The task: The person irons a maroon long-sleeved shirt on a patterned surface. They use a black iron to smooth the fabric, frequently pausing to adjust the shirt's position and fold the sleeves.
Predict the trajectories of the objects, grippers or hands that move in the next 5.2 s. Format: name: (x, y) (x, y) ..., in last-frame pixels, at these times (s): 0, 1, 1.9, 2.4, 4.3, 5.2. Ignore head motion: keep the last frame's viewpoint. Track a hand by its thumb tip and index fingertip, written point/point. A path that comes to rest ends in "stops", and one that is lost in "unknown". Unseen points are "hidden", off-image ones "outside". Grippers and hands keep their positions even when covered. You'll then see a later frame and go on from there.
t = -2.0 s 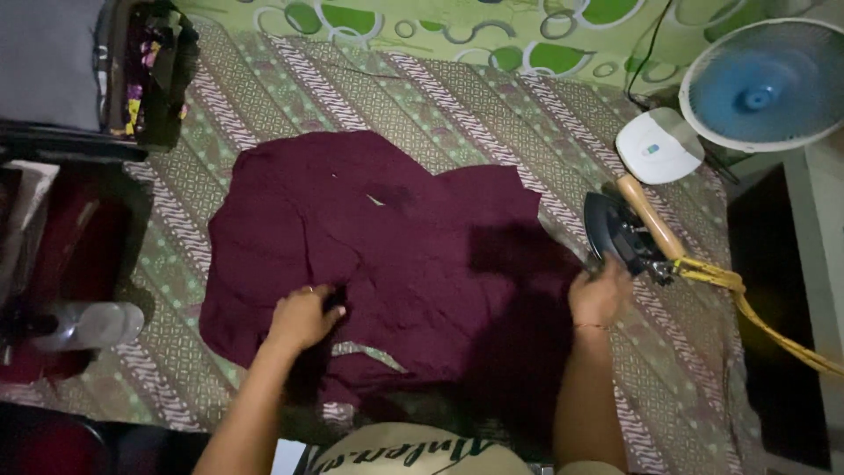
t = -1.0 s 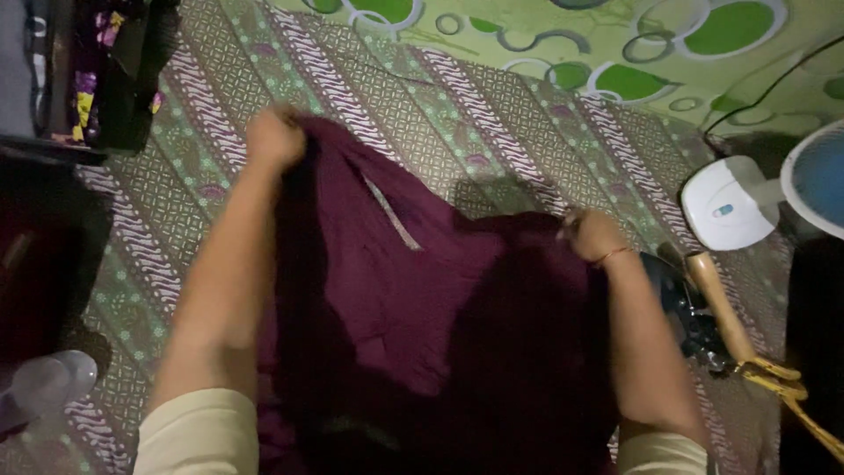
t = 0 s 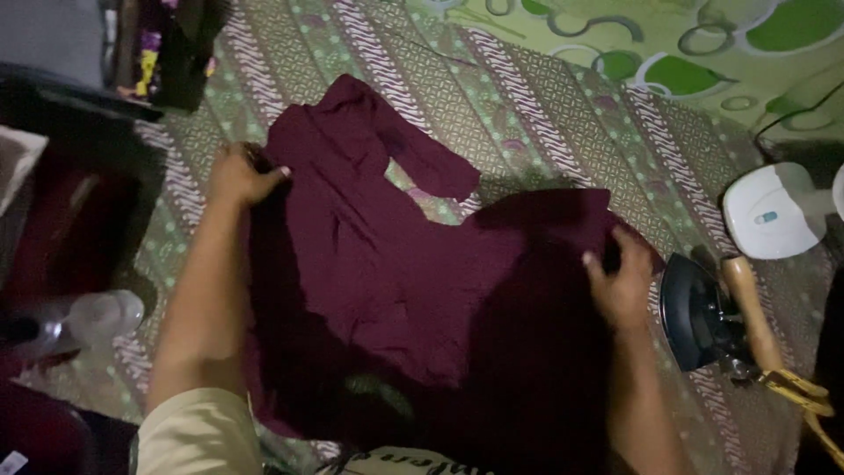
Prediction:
maroon long-sleeved shirt: (442, 303) (432, 284) (428, 308) (435, 316) (418, 317) (431, 288)
left hand: (287, 172)/(248, 155) (228, 278)/(226, 266) (271, 192)/(274, 181) (280, 200)/(271, 198) (319, 360)/(338, 330) (360, 251)/(363, 245)
right hand: (587, 261)/(615, 234) (339, 340)/(344, 317) (346, 431)/(353, 401) (318, 461)/(317, 420) (414, 434)/(419, 419) (642, 397)/(637, 384)

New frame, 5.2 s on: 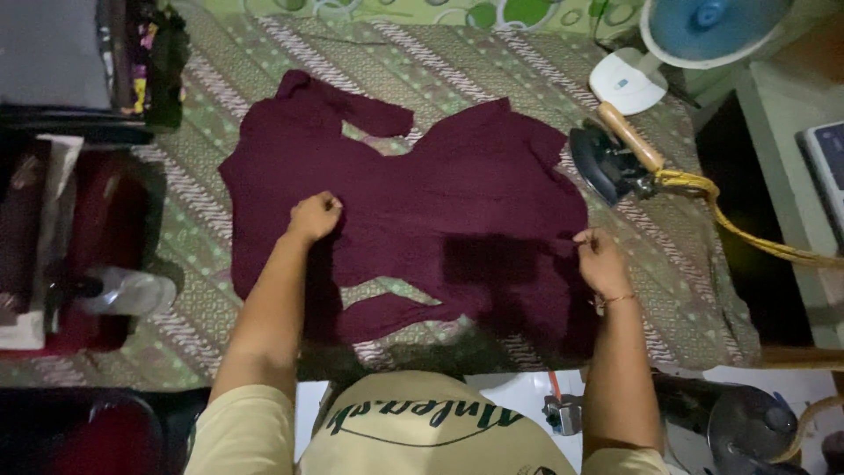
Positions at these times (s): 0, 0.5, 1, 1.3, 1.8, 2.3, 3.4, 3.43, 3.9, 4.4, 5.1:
black iron with wooden handle: (612, 157) (612, 157) (617, 162) (634, 175) (653, 194) stops
left hand: (335, 209)/(337, 208) (375, 233)/(369, 213) (441, 272)/(440, 244) (434, 243)/(430, 219) (414, 185)/(405, 164) (427, 173)/(414, 171) (463, 291)/(466, 281) (468, 286)/(466, 282) (318, 200)/(296, 195) (490, 335)/(496, 316) (500, 322)/(498, 311)
right hand: (581, 245)/(576, 240) (583, 245)/(588, 237) (614, 163)/(630, 141) (658, 168)/(666, 173) (553, 153)/(557, 156) (546, 140)/(545, 125) (571, 312)/(599, 303) (570, 312)/(597, 303) (577, 318)/(599, 311) (608, 325)/(613, 328) (514, 268)/(519, 271)

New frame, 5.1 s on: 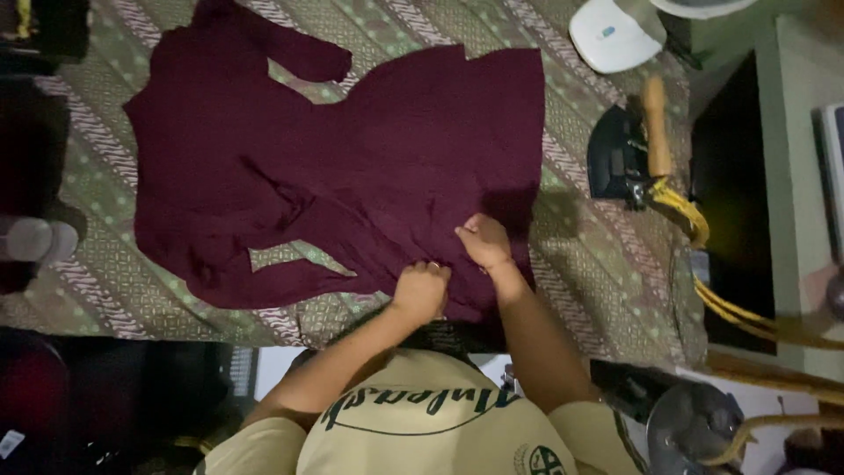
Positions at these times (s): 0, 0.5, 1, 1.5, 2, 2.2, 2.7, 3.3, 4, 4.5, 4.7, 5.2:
maroon long-sleeved shirt: (343, 172) (329, 181) (333, 179) (318, 175) (340, 172) (336, 173) (327, 171) (330, 174) (345, 165) (350, 168) (356, 160) (343, 155)
left hand: (441, 286)/(440, 274) (422, 307)/(427, 292) (319, 305)/(314, 287) (142, 222)/(111, 205) (383, 293)/(389, 276) (390, 287)/(392, 279) (383, 315)/(387, 295) (391, 319)/(392, 305) (433, 298)/(439, 276) (431, 195)/(430, 183) (408, 143)/(401, 125) (366, 107)/(355, 91)
right hand: (462, 227)/(470, 230) (466, 240)/(473, 226) (377, 317)/(369, 293) (344, 298)/(346, 291) (520, 323)/(540, 336) (535, 326)/(541, 333) (540, 341)/(546, 341) (530, 350)/(550, 344) (557, 236)/(577, 237) (529, 156)/(543, 137) (524, 122)/(537, 90) (476, 59)/(478, 21)

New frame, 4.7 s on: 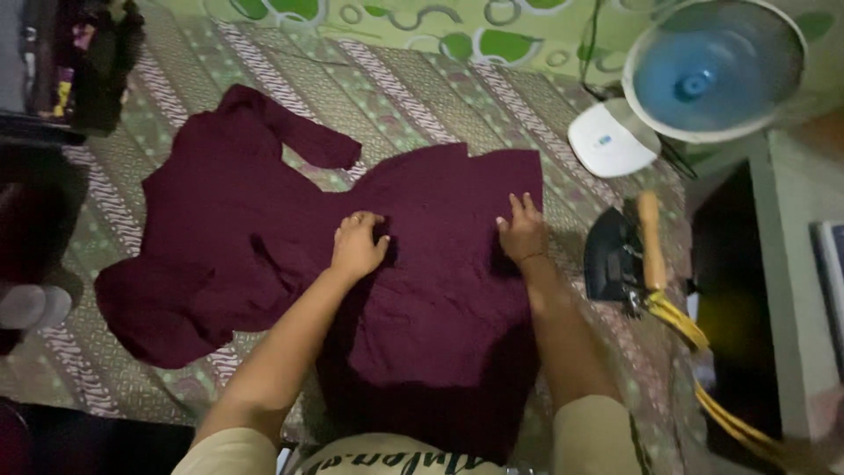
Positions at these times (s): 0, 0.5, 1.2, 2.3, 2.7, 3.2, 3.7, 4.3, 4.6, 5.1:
maroon long-sleeved shirt: (336, 253) (325, 247) (317, 267) (308, 256) (351, 250) (334, 252) (309, 260) (313, 260) (305, 258) (359, 279)
left hand: (386, 241)/(381, 224) (351, 203)/(343, 188) (333, 210)/(337, 202) (265, 230)/(253, 206) (195, 203)/(176, 195) (193, 174)/(190, 170) (213, 153)/(201, 149) (204, 145)/(201, 148) (188, 146)/(183, 145) (174, 163)/(182, 160)
right hand: (500, 223)/(511, 196) (454, 167)/(457, 135) (472, 248)/(468, 238) (421, 255)/(426, 239) (371, 195)/(382, 186) (365, 105)/(367, 103) (372, 62)/(373, 36) (341, 90)/(345, 64) (385, 89)/(391, 75) (237, 352)/(214, 315)

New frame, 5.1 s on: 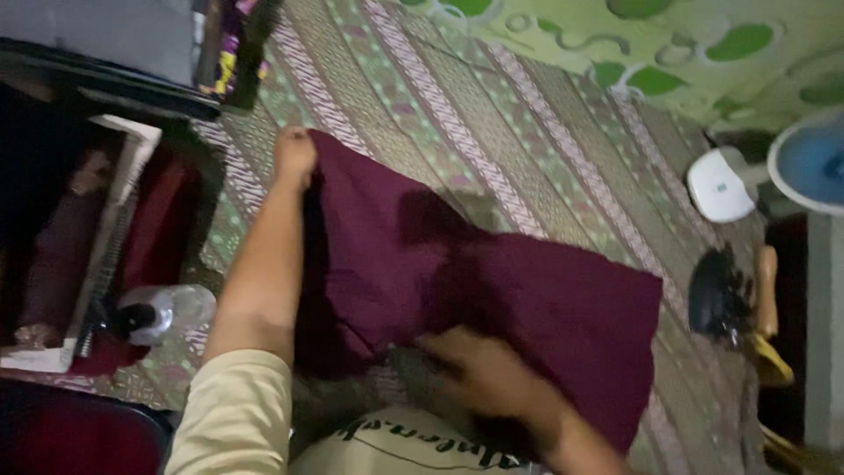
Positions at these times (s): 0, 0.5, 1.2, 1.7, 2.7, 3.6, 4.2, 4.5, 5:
maroon long-sleeved shirt: (468, 290) (470, 293) (475, 303) (483, 297) (476, 308) (461, 306) (467, 307) (463, 302) (470, 310)
left hand: (303, 141)/(310, 139) (327, 178)/(292, 149) (291, 222)/(275, 206) (314, 175)/(299, 178) (386, 326)/(385, 293) (374, 335)/(386, 307) (373, 332)/(386, 305) (373, 330)/(385, 299) (385, 335)/(391, 317)
right hand: (449, 381)/(424, 341) (502, 299)/(507, 282) (536, 293)/(530, 282) (525, 252)/(532, 246) (426, 325)/(436, 321) (475, 347)/(466, 354) (676, 409)/(676, 400) (738, 437)/(729, 422) (733, 401)/(735, 394)

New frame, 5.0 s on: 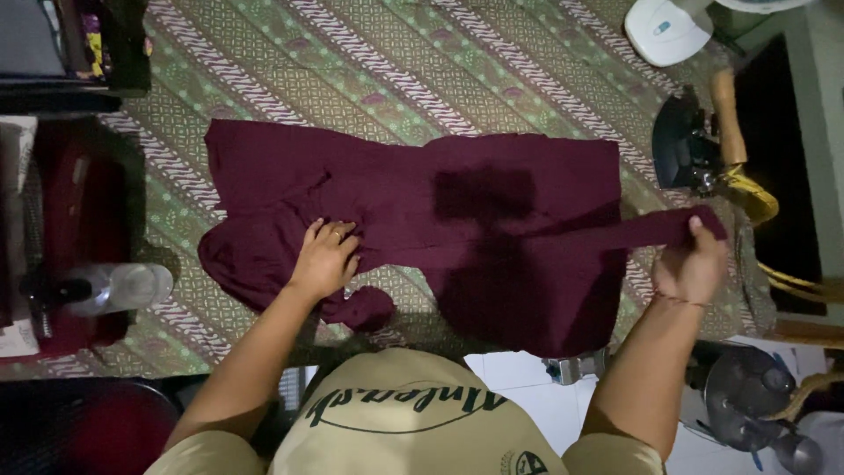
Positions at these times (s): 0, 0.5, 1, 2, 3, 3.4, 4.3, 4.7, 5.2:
maroon long-sleeved shirt: (422, 211) (423, 208) (427, 211) (424, 215) (415, 221) (411, 221) (407, 222) (415, 222) (419, 217)
left hand: (354, 258)/(355, 241) (361, 262)/(356, 234) (357, 258)/(350, 245) (337, 213)/(340, 200) (334, 239)/(332, 229) (331, 240)/(332, 229) (332, 213)/(336, 208) (345, 209)/(341, 211) (359, 203)/(353, 192)
right hand: (697, 226)/(698, 219) (708, 237)/(715, 220) (475, 261)/(481, 237) (457, 211)/(460, 195) (536, 292)/(538, 274) (640, 309)/(648, 296) (630, 236)/(653, 214) (633, 206)/(649, 199) (609, 203)/(615, 187)

